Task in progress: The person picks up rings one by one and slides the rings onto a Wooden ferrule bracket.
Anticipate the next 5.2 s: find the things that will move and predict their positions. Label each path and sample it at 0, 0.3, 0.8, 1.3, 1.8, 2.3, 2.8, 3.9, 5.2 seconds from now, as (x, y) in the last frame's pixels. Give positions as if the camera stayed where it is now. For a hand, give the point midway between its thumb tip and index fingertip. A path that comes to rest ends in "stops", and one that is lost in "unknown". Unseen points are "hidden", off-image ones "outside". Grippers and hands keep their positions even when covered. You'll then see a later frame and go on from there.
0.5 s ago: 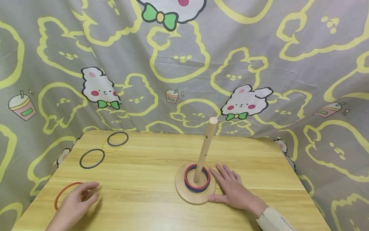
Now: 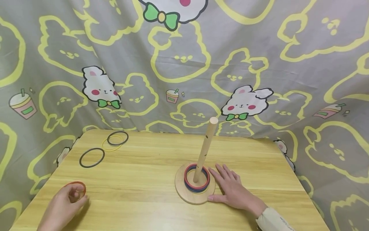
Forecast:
red ring: (70, 196) (70, 196) (80, 192) (89, 185) (109, 178) (125, 173) (141, 170) (176, 155) (208, 127)
left hand: (84, 195) (81, 200) (85, 199) (89, 183) (96, 174) (114, 168) (130, 163) (165, 145) (194, 119)

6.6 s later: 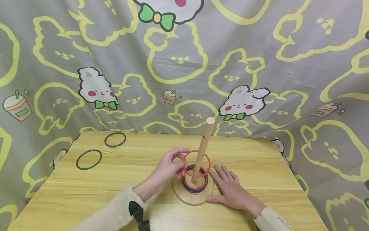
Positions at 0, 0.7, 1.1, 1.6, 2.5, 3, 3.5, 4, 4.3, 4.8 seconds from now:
red ring: (197, 164) (195, 175) stops
left hand: (188, 158) (186, 169) (187, 170) (185, 171) (149, 165) (124, 155) (118, 147) (115, 146) stops

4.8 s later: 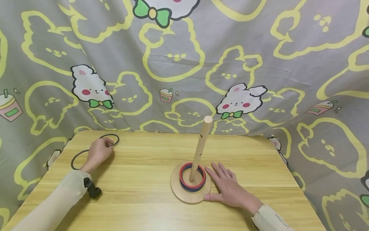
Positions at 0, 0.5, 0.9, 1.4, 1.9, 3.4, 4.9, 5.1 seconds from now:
blue ring: (108, 141) (102, 134) (109, 130) (127, 133) (144, 142) (176, 157) (197, 132) (197, 138)
left hand: (111, 146) (98, 130) (97, 125) (116, 127) (132, 135) (165, 144) (186, 124) (187, 130)

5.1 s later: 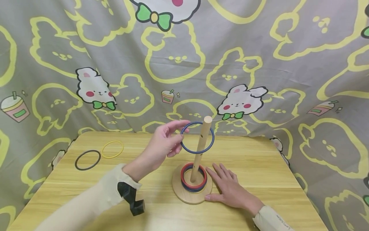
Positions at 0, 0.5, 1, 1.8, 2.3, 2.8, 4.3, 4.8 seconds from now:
blue ring: (197, 138) (196, 151) (196, 167) (194, 174) stops
left hand: (187, 130) (187, 144) (189, 160) (185, 167) (186, 168) (180, 166) (121, 151) (114, 154)

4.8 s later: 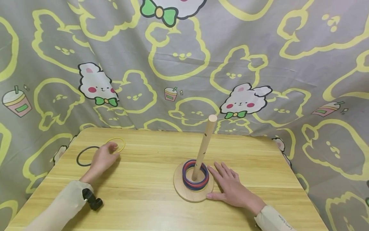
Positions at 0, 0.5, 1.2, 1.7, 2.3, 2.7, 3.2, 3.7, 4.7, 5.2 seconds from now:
yellow ring: (114, 146) (116, 148) (122, 145) (139, 145) (153, 148) (160, 147) (184, 133) (206, 125) (202, 147) (198, 158)
left hand: (116, 151) (119, 154) (121, 146) (128, 142) (140, 143) (148, 141) (167, 126) (188, 119) (190, 141) (188, 153)

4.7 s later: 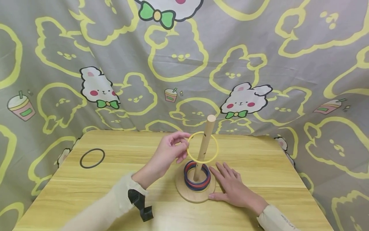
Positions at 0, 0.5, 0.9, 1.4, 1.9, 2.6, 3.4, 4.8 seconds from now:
yellow ring: (202, 148) (199, 159) (196, 167) (196, 173) stops
left hand: (190, 142) (189, 153) (188, 161) (187, 167) (187, 168) (163, 166) (120, 166) (95, 167)

